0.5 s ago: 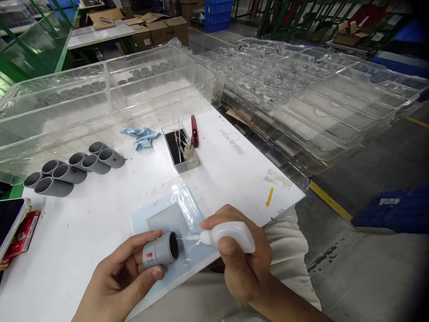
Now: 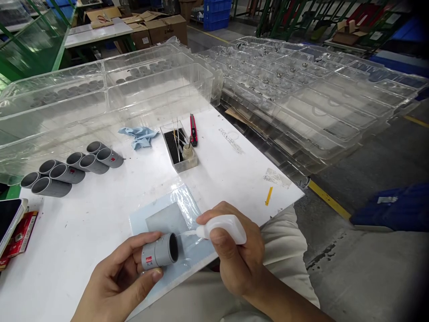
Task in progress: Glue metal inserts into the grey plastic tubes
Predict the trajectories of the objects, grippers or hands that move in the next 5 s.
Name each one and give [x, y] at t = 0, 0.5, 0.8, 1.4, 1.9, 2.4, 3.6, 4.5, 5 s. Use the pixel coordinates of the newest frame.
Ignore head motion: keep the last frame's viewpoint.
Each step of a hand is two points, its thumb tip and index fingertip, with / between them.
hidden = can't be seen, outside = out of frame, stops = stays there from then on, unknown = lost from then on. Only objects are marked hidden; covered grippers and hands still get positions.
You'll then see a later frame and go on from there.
white glue bottle: [223, 230] [223, 231] [225, 232] [227, 238] [224, 233] [230, 229] [222, 232] [221, 236] [220, 231]
left hand: [165, 262]/[160, 236] [164, 262]/[160, 236] [163, 265]/[159, 238] [159, 262]/[149, 263] [158, 263]/[150, 264] [159, 264]/[155, 230] [160, 263]/[152, 248] [163, 265]/[150, 259] [163, 264]/[151, 258]
right hand: [213, 229]/[199, 227] [210, 233]/[200, 234] [212, 232]/[201, 239] [213, 242]/[200, 234] [214, 232]/[201, 230] [226, 227]/[206, 233] [210, 232]/[197, 232] [209, 241]/[195, 246] [211, 228]/[198, 241]

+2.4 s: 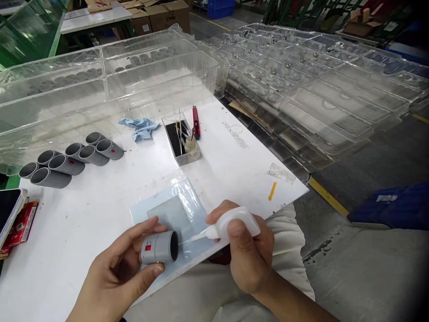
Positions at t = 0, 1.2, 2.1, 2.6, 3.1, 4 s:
white glue bottle: [235, 224] [226, 226] [226, 230] [224, 224] [236, 224] [227, 226]
left hand: [160, 256]/[156, 223] [162, 255]/[153, 240] [165, 257]/[152, 251] [165, 256]/[152, 250] [158, 259]/[141, 269] [163, 269]/[144, 283]
right hand: [230, 221]/[209, 227] [214, 226]/[200, 225] [213, 235]/[198, 240] [215, 222]/[201, 234] [232, 226]/[211, 225] [218, 226]/[203, 234]

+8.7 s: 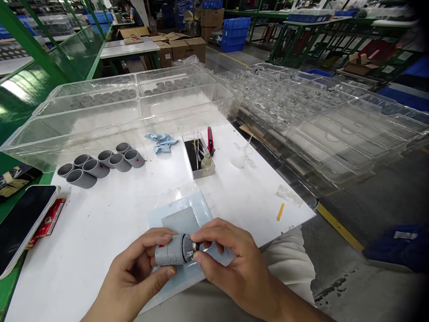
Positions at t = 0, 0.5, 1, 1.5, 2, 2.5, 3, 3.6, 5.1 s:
grey plastic tube with red label: [170, 250] [170, 250] [170, 251] [170, 249] [171, 235] [178, 238] [176, 236] [175, 235] [178, 239]
round metal insert: [190, 248] [190, 247] [189, 247] [189, 243] [188, 237] [187, 232] [185, 229] [183, 230] hidden
thin metal pick tool: hidden hidden hidden hidden [210, 157] [210, 157] [219, 145] [193, 220] [236, 158]
left hand: [172, 262]/[169, 240] [172, 263]/[169, 241] [171, 265]/[168, 243] [173, 263]/[169, 246] [176, 244]/[167, 219] [187, 243]/[192, 224] [188, 239]/[189, 219] [189, 238]/[191, 216] [187, 237]/[181, 226]
right hand: [198, 255]/[191, 242] [197, 257]/[190, 243] [196, 256]/[188, 244] [196, 248]/[188, 238] [191, 231]/[180, 227] [213, 161]/[214, 149] [222, 144]/[218, 140] [191, 221]/[182, 218] [241, 163]/[236, 154]

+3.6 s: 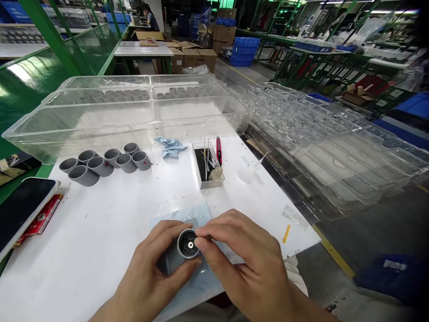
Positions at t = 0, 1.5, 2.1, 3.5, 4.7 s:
thin metal pick tool: [204, 237] [261, 180] [206, 242] [221, 168] [207, 244]
left hand: [194, 254]/[198, 231] [190, 253]/[187, 240] [186, 253]/[193, 234] [185, 252]/[192, 227] [184, 256]/[194, 227]
right hand: [204, 239]/[197, 236] [268, 186]/[268, 178] [209, 243]/[201, 246] [223, 162]/[224, 168] [212, 249]/[205, 251]

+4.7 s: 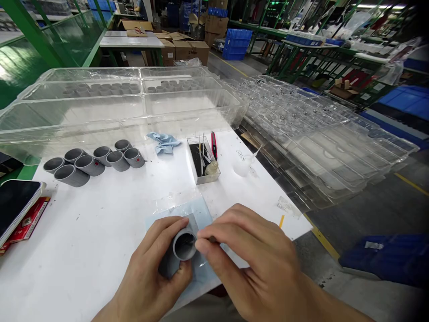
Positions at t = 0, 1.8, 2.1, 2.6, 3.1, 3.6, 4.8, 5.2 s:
white glue bottle: [242, 165] [242, 165] [282, 194] [278, 232] [291, 274] [270, 263] [267, 256] [266, 256]
thin metal pick tool: [204, 239] [219, 159] [219, 159] hidden hidden hidden hidden hidden
grey plastic tube with red label: [134, 157] [134, 157] [135, 158] [158, 248] [169, 263] [170, 265] [172, 270] [172, 271]
left hand: [182, 251]/[191, 223] [100, 199]/[99, 188] [138, 163]/[142, 167] [156, 253]/[156, 231] [170, 264]/[167, 248] [170, 266]/[165, 250] [175, 279]/[168, 253] [174, 279]/[167, 253]
right hand: [210, 243]/[203, 246] [255, 183]/[259, 187] [269, 197]/[262, 187] [257, 228]/[251, 207] [265, 269]/[238, 255] [250, 269]/[226, 254] [246, 263]/[227, 253] [245, 261]/[227, 255]

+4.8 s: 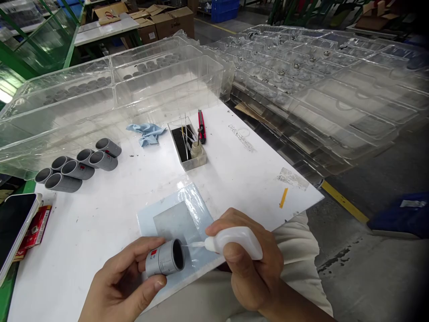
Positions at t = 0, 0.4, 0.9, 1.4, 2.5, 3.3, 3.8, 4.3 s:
white glue bottle: [236, 242] [236, 243] [242, 241] [237, 247] [227, 237] [230, 230] [230, 232] [243, 228]
grey plastic tube with red label: [165, 259] [165, 259] [165, 260] [160, 258] [159, 261] [161, 266] stops
left hand: [165, 267]/[161, 243] [164, 267]/[160, 243] [165, 269]/[160, 244] [162, 268]/[158, 241] [161, 270]/[159, 246] [159, 274]/[148, 272] [160, 274]/[148, 273] [163, 278]/[164, 253]
right hand: [224, 249]/[208, 239] [224, 246]/[208, 241] [235, 241]/[216, 240] [225, 254]/[208, 238] [216, 236]/[203, 242] [221, 228]/[206, 233] [221, 227]/[206, 240] [246, 222]/[219, 234]

